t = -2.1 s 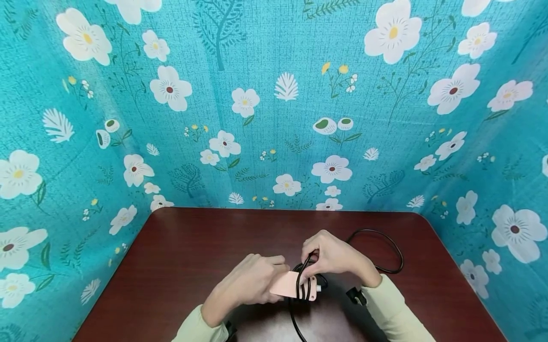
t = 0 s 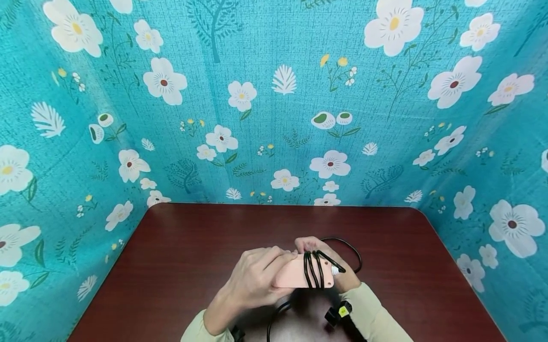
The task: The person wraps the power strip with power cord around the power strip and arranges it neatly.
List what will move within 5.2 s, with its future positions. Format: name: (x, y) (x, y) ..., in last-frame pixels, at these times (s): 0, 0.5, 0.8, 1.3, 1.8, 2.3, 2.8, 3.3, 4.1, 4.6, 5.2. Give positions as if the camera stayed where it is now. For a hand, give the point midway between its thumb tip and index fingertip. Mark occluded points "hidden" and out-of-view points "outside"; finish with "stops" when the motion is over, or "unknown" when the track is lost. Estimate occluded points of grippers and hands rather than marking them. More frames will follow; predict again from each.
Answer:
pink power strip with black cord: (297, 273) (291, 254) (286, 250) (281, 237) (272, 229) (264, 223) (263, 221) (266, 228) (278, 250) (281, 263) (288, 283)
left hand: (301, 269) (296, 253) (290, 248) (287, 236) (275, 229) (265, 224) (265, 225) (267, 232) (279, 255) (283, 264) (285, 273)
right hand: (309, 252) (303, 245) (302, 249) (297, 253) (292, 255) (298, 263) (304, 255) (300, 250) (299, 253) (298, 264) (312, 283)

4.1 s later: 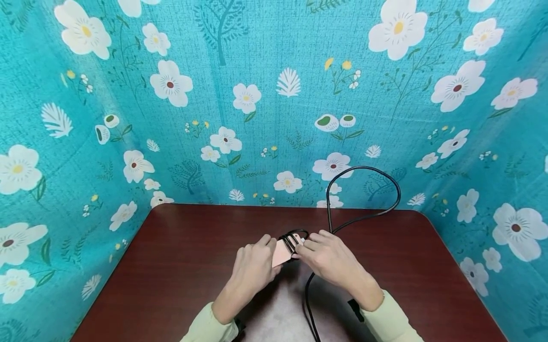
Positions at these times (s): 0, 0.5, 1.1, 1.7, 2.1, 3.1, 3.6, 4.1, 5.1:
pink power strip with black cord: (282, 251) (284, 264) (291, 284) (292, 293) (282, 279) (288, 282) (288, 265) (285, 239) (279, 222)
left hand: (282, 256) (286, 265) (289, 273) (295, 288) (280, 270) (294, 282) (297, 267) (293, 242) (284, 219)
right hand: (303, 254) (302, 265) (315, 284) (318, 293) (317, 282) (307, 258) (301, 265) unknown

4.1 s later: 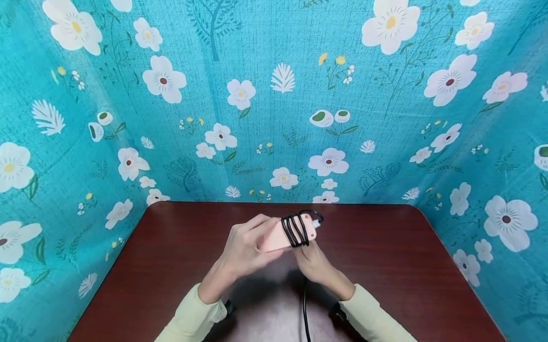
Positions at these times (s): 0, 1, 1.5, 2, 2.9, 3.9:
pink power strip with black cord: (281, 235) (275, 218) (265, 213) (267, 217) (277, 245) (282, 267)
left hand: (288, 237) (279, 215) (268, 212) (268, 218) (279, 253) (288, 274)

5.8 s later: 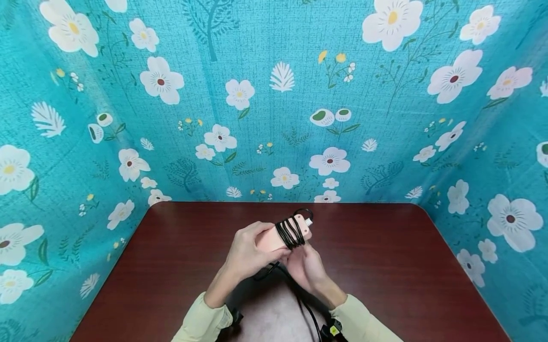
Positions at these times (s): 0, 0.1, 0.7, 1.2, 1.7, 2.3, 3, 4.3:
pink power strip with black cord: (277, 237) (275, 233) (282, 231) (279, 233) (274, 212) (262, 209) (266, 213) (257, 212)
left hand: (287, 241) (285, 238) (283, 235) (279, 231) (271, 211) (261, 207) (263, 212) (256, 215)

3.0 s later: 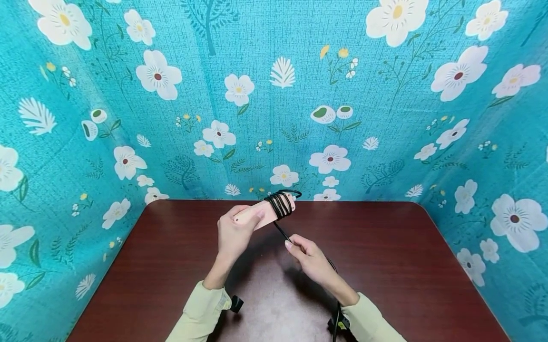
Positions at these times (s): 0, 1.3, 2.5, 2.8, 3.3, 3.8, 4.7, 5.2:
pink power strip with black cord: (265, 212) (257, 211) (266, 243) (273, 256) (278, 268) (280, 270) (288, 262) (284, 253)
left hand: (262, 211) (255, 214) (267, 240) (272, 251) (277, 262) (278, 263) (287, 256) (282, 246)
right hand: (291, 250) (305, 233) (307, 225) (303, 229) (300, 236) (300, 238) (292, 245) unknown

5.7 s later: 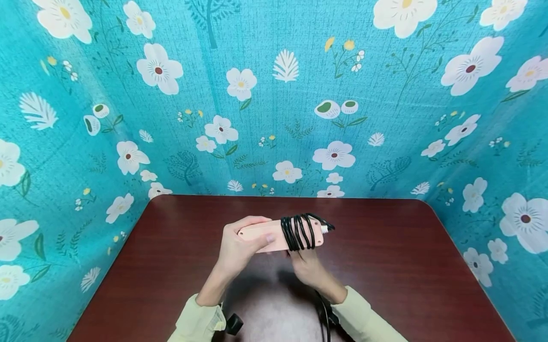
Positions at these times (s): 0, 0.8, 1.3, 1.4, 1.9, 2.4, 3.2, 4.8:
pink power strip with black cord: (280, 235) (271, 208) (259, 207) (260, 207) (259, 208) (266, 218) (275, 255) (284, 254)
left hand: (277, 229) (269, 207) (260, 207) (259, 209) (260, 210) (265, 218) (274, 250) (282, 244)
right hand: (288, 245) (275, 244) (279, 249) (282, 245) (290, 243) (293, 239) (297, 240) (290, 232)

